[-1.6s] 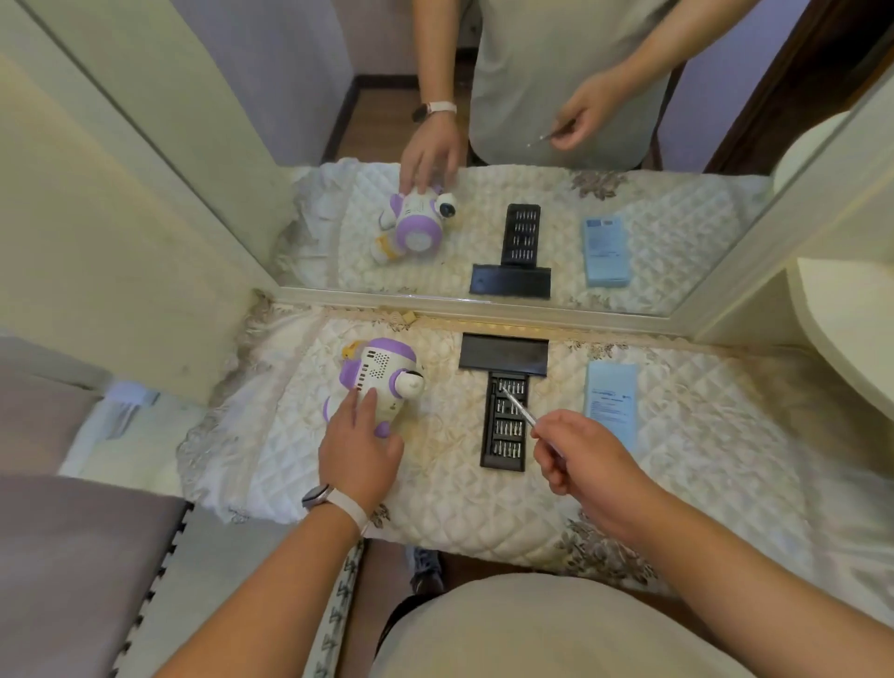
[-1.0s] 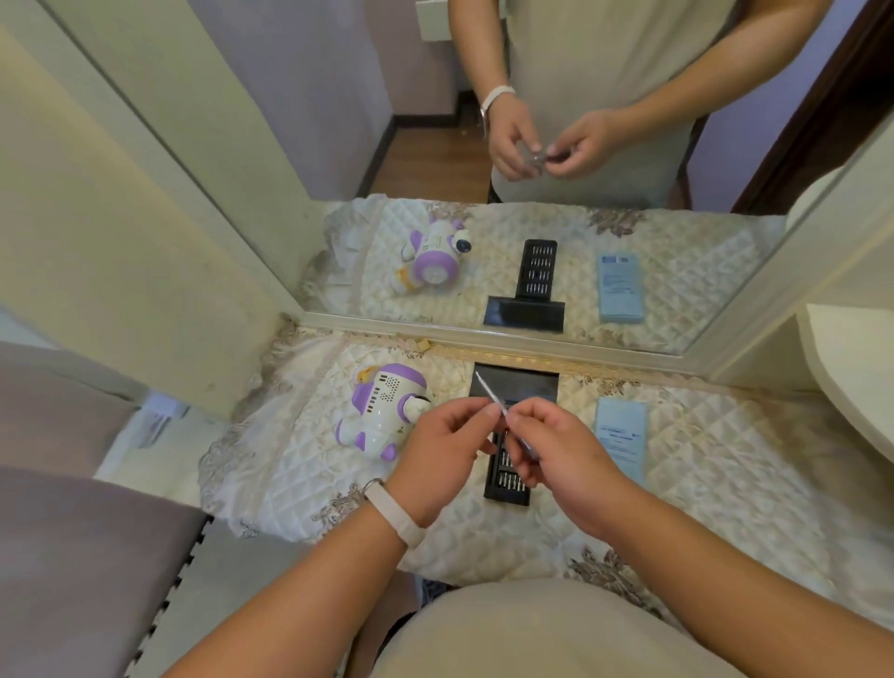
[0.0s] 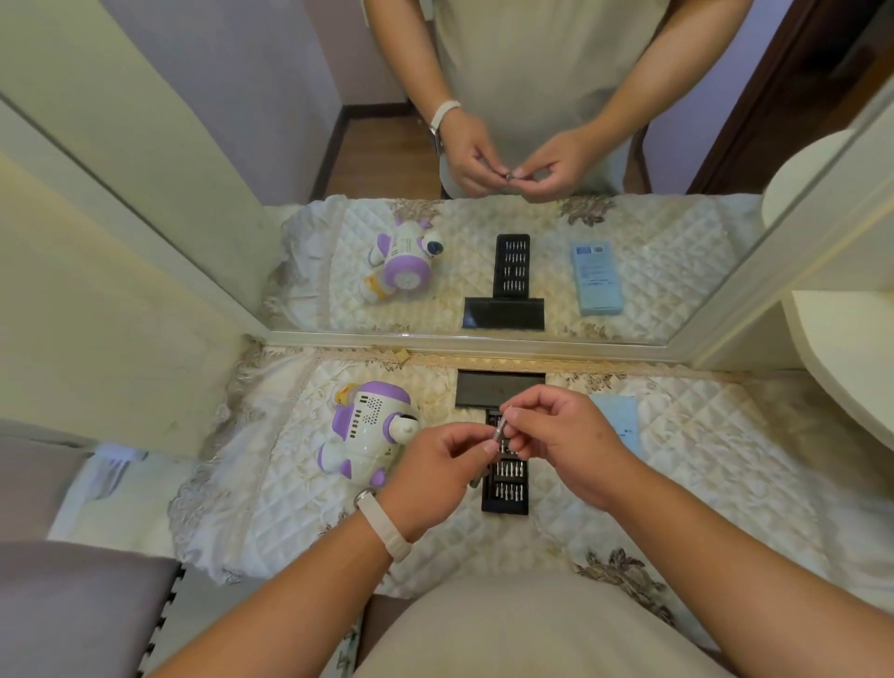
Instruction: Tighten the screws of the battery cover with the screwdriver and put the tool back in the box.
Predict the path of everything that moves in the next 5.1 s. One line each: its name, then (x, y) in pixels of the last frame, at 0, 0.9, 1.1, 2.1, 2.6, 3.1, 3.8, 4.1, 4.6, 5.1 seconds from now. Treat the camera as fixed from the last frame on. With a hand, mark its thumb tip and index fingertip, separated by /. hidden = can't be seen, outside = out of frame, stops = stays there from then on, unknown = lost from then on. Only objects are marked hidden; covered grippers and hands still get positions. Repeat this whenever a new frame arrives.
silver screwdriver handle: (492, 447) (487, 457) (486, 450) (489, 454) (473, 436) (449, 433) (380, 371) (302, 321) (108, 273) (71, 224)
small screwdriver bit: (504, 414) (505, 445) (503, 446) hidden hidden hidden hidden hidden hidden hidden
black screwdriver bit tray: (506, 468) (506, 468) (506, 468) (507, 461) (485, 439) (465, 434) (399, 359) (320, 305) (104, 248) (58, 195)
black box sleeve: (500, 389) (500, 389) (500, 389) (500, 389) (498, 388) (503, 398) (501, 378) (437, 343) (290, 365) (245, 315)
left hand: (490, 442)/(504, 438) (487, 455)/(485, 455) (487, 450)/(484, 449) (493, 455)/(487, 451) (483, 434)/(482, 429) (454, 433)/(456, 426) (382, 361)/(385, 353) (306, 306)/(304, 303) (112, 255)/(93, 260) (71, 204)/(47, 202)
right hand: (507, 415)/(501, 413) (507, 444)/(506, 446) (504, 444)/(504, 444) (508, 445)/(524, 428) (512, 401)/(520, 378) (519, 408)/(528, 398) (523, 371)/(470, 375) (420, 361)/(414, 314) (242, 447)/(274, 331) (215, 394)/(216, 274)

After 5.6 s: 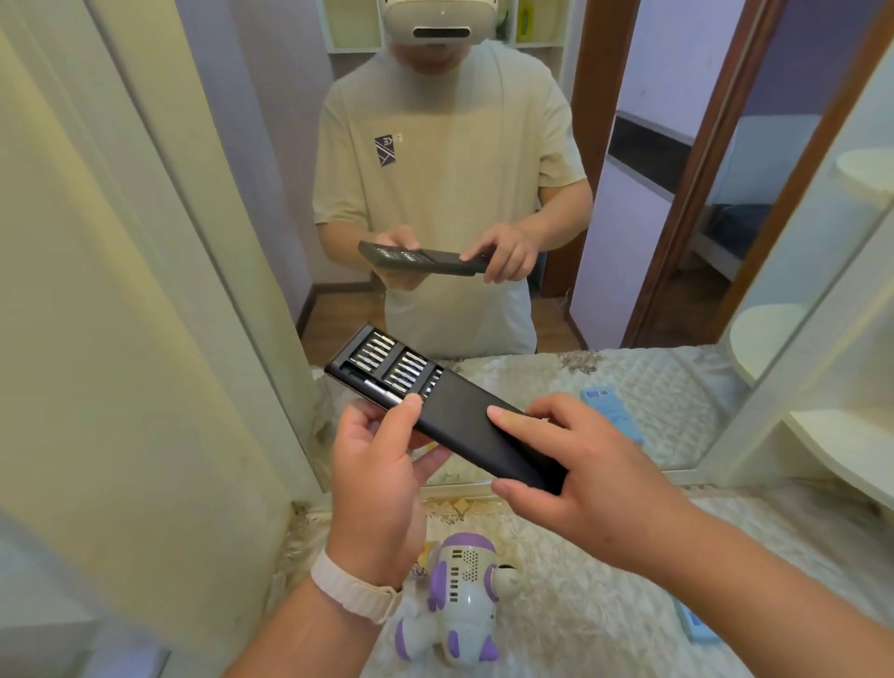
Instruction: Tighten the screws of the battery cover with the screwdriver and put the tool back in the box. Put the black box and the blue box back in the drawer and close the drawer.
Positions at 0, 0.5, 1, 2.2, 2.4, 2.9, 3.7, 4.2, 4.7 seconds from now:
silver screwdriver handle: (386, 396) (412, 448) (447, 486) hidden hidden hidden hidden hidden hidden
black screwdriver bit tray: (391, 373) (412, 417) (427, 458) hidden hidden hidden hidden hidden hidden
black box sleeve: (492, 435) (529, 449) (553, 460) (529, 507) (573, 512) (641, 522) (630, 547) outside hidden
light blue box: (696, 622) (696, 622) (696, 622) (696, 622) (696, 622) (696, 622) (800, 540) outside hidden
left hand: (413, 396)/(408, 393) (395, 411)/(382, 370) (432, 448)/(410, 423) (542, 515)/(533, 486) (574, 514)/(574, 487) (652, 520)/(639, 494) (649, 545)/(622, 519) outside/(530, 675) unknown
right hand: (503, 493)/(485, 407) (536, 499)/(529, 421) (574, 458)/(591, 435) (562, 527)/(568, 537) (592, 540)/(610, 562) (721, 599)/(726, 602) (694, 605)/(687, 569) (652, 656)/(636, 629) unknown

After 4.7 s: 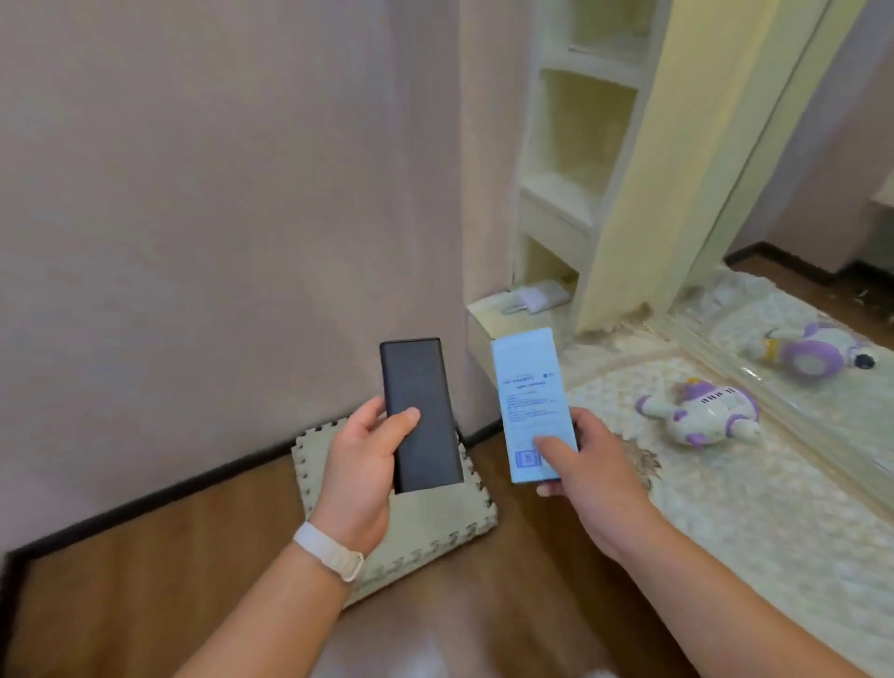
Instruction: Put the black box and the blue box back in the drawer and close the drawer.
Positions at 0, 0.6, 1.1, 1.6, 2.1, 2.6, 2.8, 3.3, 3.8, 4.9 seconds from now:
black box sleeve: (420, 414) outside outside outside outside outside outside outside outside outside
light blue box: (534, 404) (50, 503) outside outside outside outside outside outside outside outside
left hand: (414, 413)/(419, 394) outside outside outside outside outside outside outside outside outside
right hand: (540, 438)/(541, 421) (87, 530)/(80, 515) outside outside outside outside outside outside outside outside

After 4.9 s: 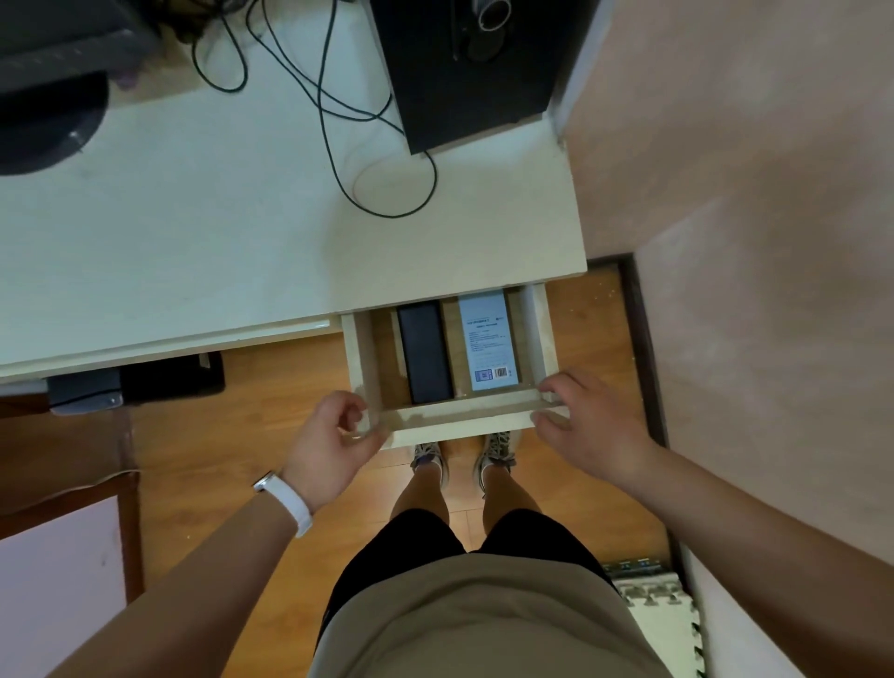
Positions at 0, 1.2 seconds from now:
small cream desk drawer: (453, 366) (450, 305)
left hand: (383, 433)/(368, 414) (353, 324)/(335, 347)
right hand: (533, 411)/(536, 384) (535, 297)/(561, 290)

